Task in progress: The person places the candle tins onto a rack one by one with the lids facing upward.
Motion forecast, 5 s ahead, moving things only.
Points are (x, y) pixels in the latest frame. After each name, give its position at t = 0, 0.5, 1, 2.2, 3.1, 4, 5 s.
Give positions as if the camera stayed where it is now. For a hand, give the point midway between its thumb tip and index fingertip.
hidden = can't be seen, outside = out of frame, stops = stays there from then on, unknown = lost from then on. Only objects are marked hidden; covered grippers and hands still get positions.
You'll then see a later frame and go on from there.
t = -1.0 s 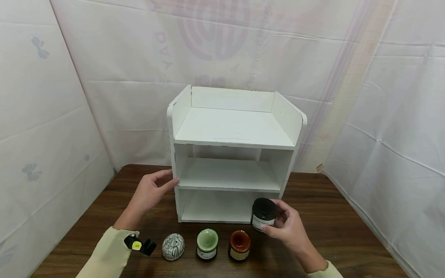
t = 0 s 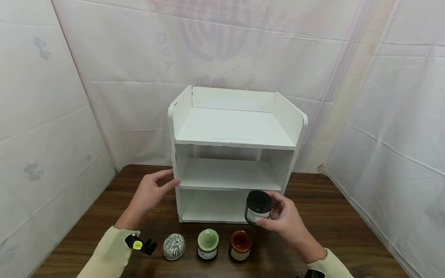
dark green candle jar with black lid and white label: (258, 208) (256, 204) (256, 199) (247, 192) (237, 188) (230, 180) (221, 172)
right hand: (252, 208) (250, 205) (251, 199) (240, 193) (230, 188) (222, 180) (213, 172)

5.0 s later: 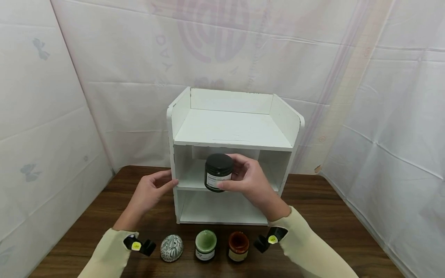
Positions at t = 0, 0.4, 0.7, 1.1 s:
dark green candle jar with black lid and white label: (219, 173) (215, 170) (212, 166) (209, 164)
right hand: (211, 173) (207, 170) (204, 166) (202, 164)

